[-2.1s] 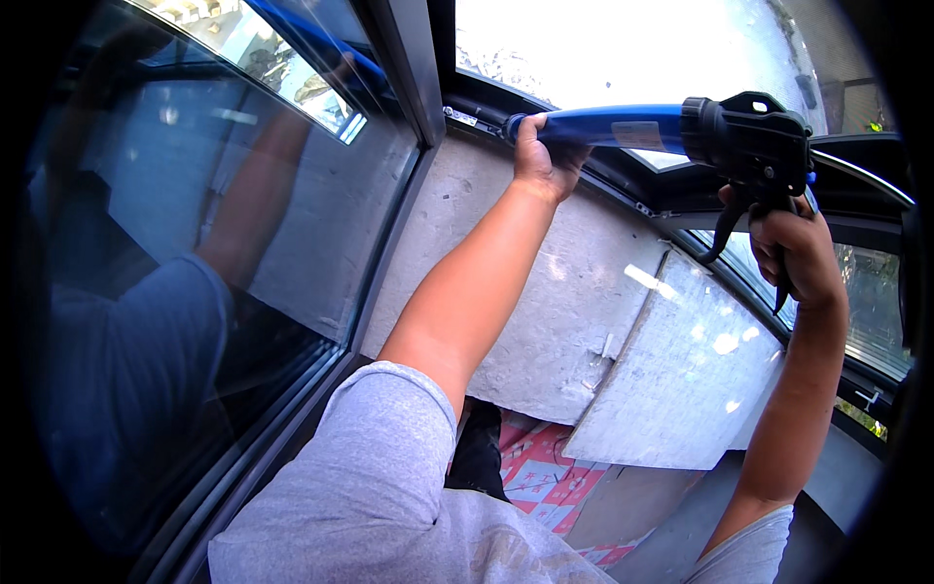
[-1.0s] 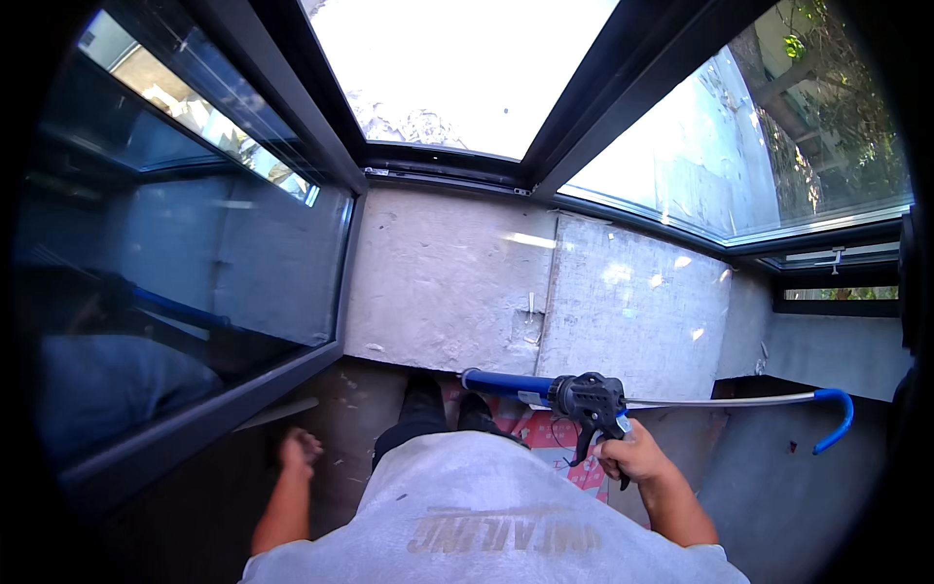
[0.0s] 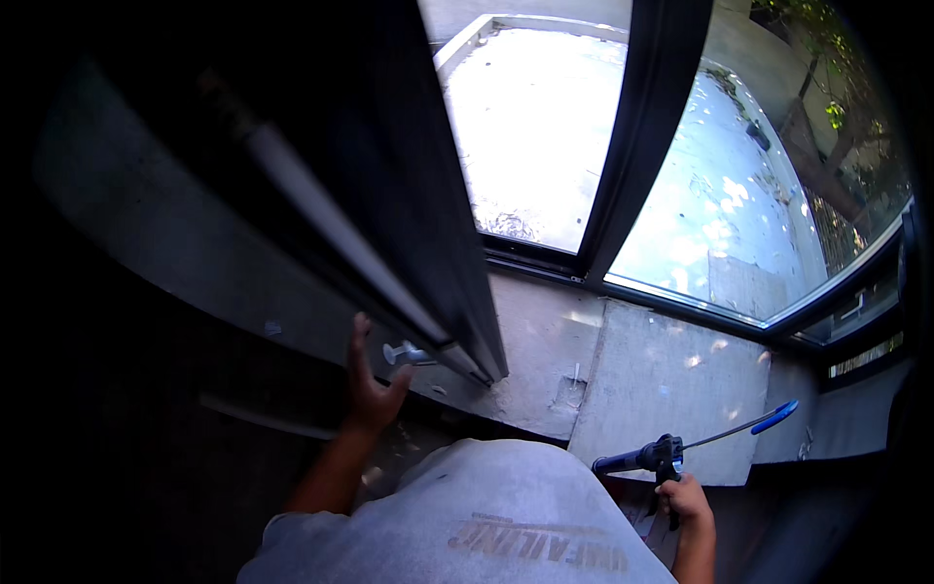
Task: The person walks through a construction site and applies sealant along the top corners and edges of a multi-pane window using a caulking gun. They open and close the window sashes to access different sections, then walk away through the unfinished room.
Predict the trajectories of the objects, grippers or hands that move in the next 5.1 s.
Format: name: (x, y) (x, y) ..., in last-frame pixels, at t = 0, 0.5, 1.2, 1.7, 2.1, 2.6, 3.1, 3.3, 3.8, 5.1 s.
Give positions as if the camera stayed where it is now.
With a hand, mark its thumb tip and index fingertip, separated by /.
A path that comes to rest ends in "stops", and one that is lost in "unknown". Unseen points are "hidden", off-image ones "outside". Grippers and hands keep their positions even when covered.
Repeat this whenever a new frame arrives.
blue caulking gun: (647, 458) (670, 482) (620, 536) (607, 566) outside outside (708, 535) (729, 510) (763, 463) (720, 474)
dark-framed glass window sash: (372, 204) (492, 133) (502, 92) (531, 103) (538, 133) stops
dark-framed glass window sash: (854, 310) (854, 310) (854, 310) (854, 310) (854, 310) (854, 310) (854, 310) (854, 310) (854, 310) (892, 280)
left hand: (405, 367)/(377, 331) (533, 287)/(535, 266) (610, 194)/(599, 188) (607, 184)/(611, 189) (594, 224)/(592, 226) (629, 577)/(670, 562) (687, 546)/(697, 527) (710, 523)/(716, 505) (752, 487)/(750, 470) (725, 495)/(721, 486)
right hand: (660, 490)/(666, 492) (674, 532)/(674, 540) outside outside outside outside outside outside (799, 503)/(798, 498) (852, 288)/(843, 300)

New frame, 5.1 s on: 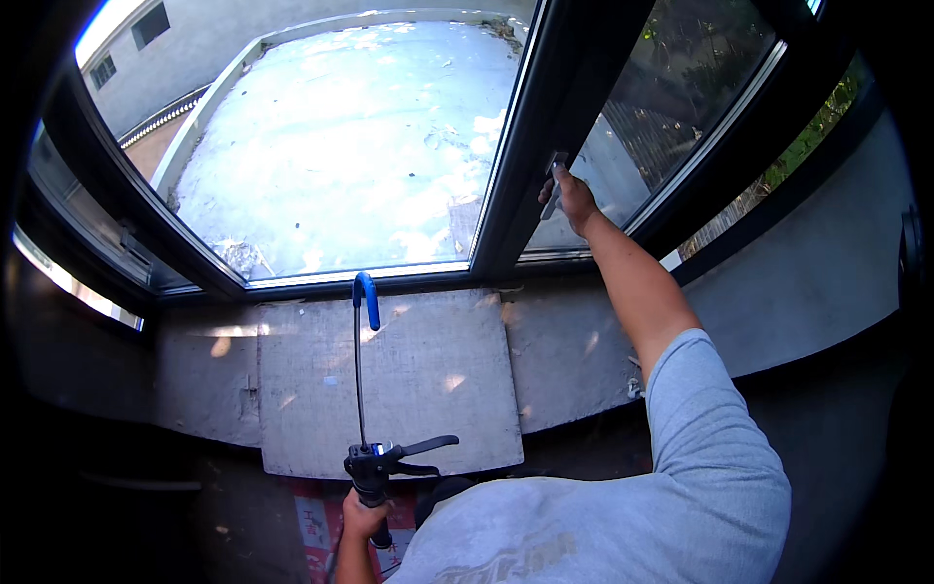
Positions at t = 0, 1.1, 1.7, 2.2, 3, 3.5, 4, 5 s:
blue caulking gun: (369, 479) (383, 450) (445, 437) (493, 431) (606, 387) (642, 368) (598, 336) (575, 340)
dark-framed glass window sash: (657, 117) (721, 222) (756, 280) (740, 288) (679, 336) stops
left hand: (392, 505)/(381, 492) (397, 476)/(390, 460) (462, 469)/(453, 457) (508, 462)/(495, 445) (589, 391)/(599, 374) (572, 324)/(559, 321) (539, 280)/(533, 287) (528, 285)/(527, 286)
right hand: (555, 167)/(545, 190) (682, 343)/(693, 322) (750, 386)/(754, 378) (754, 396)/(759, 392) (640, 431)/(630, 413) (655, 406)/(642, 386) (609, 370)/(600, 357) (578, 382)/(570, 370)

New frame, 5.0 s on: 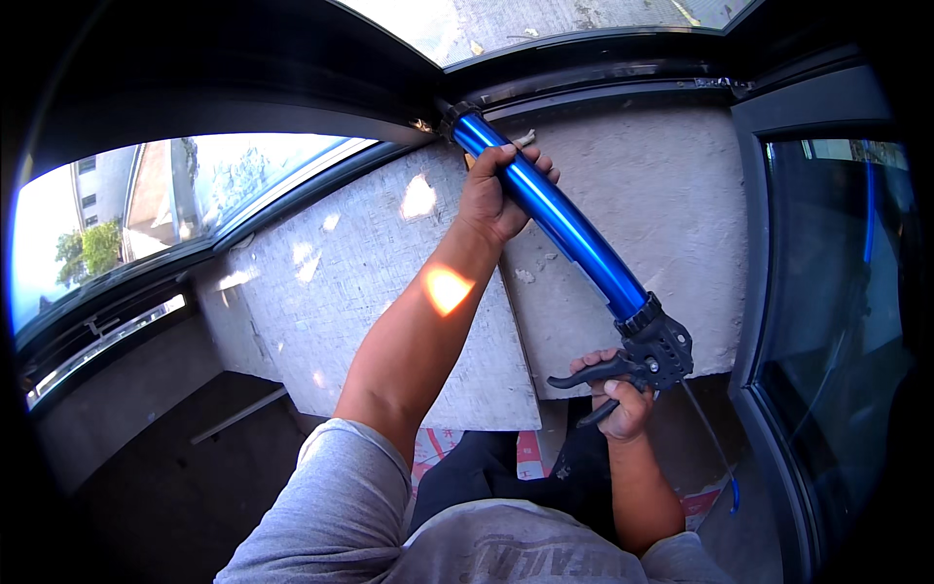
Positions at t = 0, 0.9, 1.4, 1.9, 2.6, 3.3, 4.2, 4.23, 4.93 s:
blue caulking gun: (628, 299) (632, 293) (621, 305) (640, 289) (643, 280) (622, 233) (645, 248) (644, 254) (651, 238)
left hand: (516, 148)/(522, 147) (509, 131)/(518, 142) (497, 127)/(500, 141) (504, 117)/(504, 132) (512, 122)/(510, 137) (483, 94)/(497, 114) (503, 107)/(511, 121) (503, 108)/(512, 123) (503, 99)/(507, 120)
right hand: (614, 387)/(610, 353) (632, 385)/(619, 355) (609, 416)/(602, 369) (636, 413)/(629, 361) (641, 392)/(634, 343) (638, 406)/(639, 334) (652, 393)/(635, 345) (648, 395)/(633, 348) (664, 398)/(651, 342)

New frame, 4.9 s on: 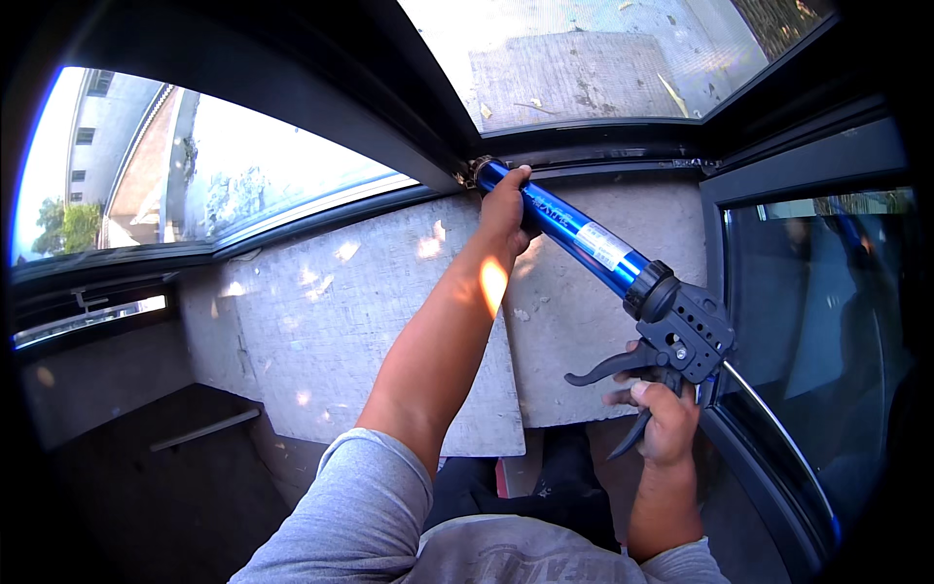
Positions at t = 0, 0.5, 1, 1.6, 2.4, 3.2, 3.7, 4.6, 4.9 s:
blue caulking gun: (633, 277) (654, 256) (661, 309) (482, 422) (533, 280) (604, 219) (617, 220) (609, 212) (598, 200)
left hand: (527, 166)/(524, 183) (531, 162)/(533, 176) (544, 204)/(559, 226) (359, 409)/(455, 481) (513, 373)/(516, 342) (593, 295)/(587, 278) (606, 293)/(596, 285) (591, 286)/(581, 282) (582, 273)/(571, 273)
right hand: (649, 381)/(634, 347) (742, 357)/(662, 316) (734, 462)/(671, 393) (616, 402)/(575, 400) (636, 193)/(617, 195) (671, 161)/(655, 162) (679, 163)/(659, 163) (675, 158)/(658, 161) (669, 153)/(655, 157)

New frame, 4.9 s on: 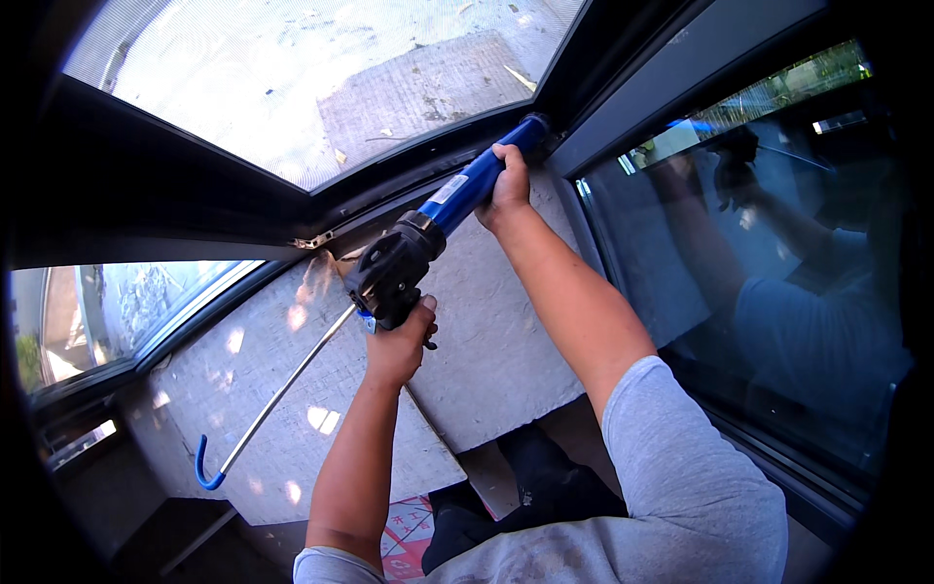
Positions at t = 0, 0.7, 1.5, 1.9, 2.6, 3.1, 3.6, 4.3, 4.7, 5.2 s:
blue caulking gun: (432, 222) (438, 223) (420, 197) (418, 200) (352, 489) (292, 582) (248, 540) (254, 574) (260, 583) (278, 578)
dark-framed glass window sash: (752, 248) (752, 248) (752, 248) (752, 248) (752, 248) (884, 189) hidden hidden hidden hidden
left hand: (432, 301)/(424, 304) (438, 306)/(431, 306) (405, 280)/(413, 271) (402, 278)/(415, 275) (322, 571)/(316, 550) outside (253, 573)/(256, 574) outside outside outside
right hand: (499, 146)/(489, 155) (500, 145)/(491, 154) (491, 131)/(487, 140) (489, 132)/(489, 140) (433, 414)/(411, 417) (827, 438)/(823, 416) (838, 501)/(848, 448) outside (67, 317)/(70, 245) (81, 185)/(135, 140)

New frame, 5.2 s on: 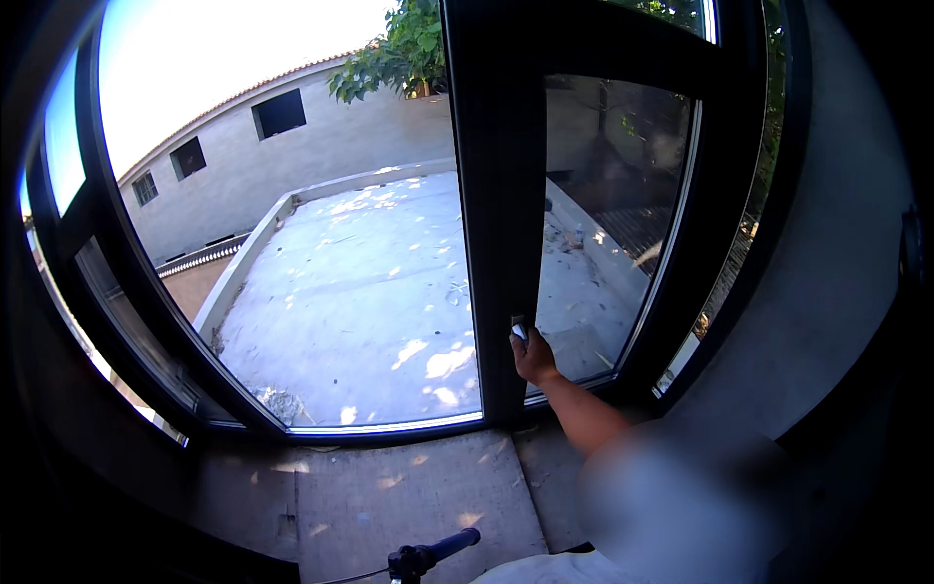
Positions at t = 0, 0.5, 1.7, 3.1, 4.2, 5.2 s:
blue caulking gun: (430, 555) (442, 561) outside hidden hidden hidden
dark-framed glass window sash: (610, 234) (599, 229) (586, 259) (586, 259) hidden hidden
right hand: (512, 337)/(523, 338) (507, 334)/(506, 341) (619, 543)/(619, 544) unknown

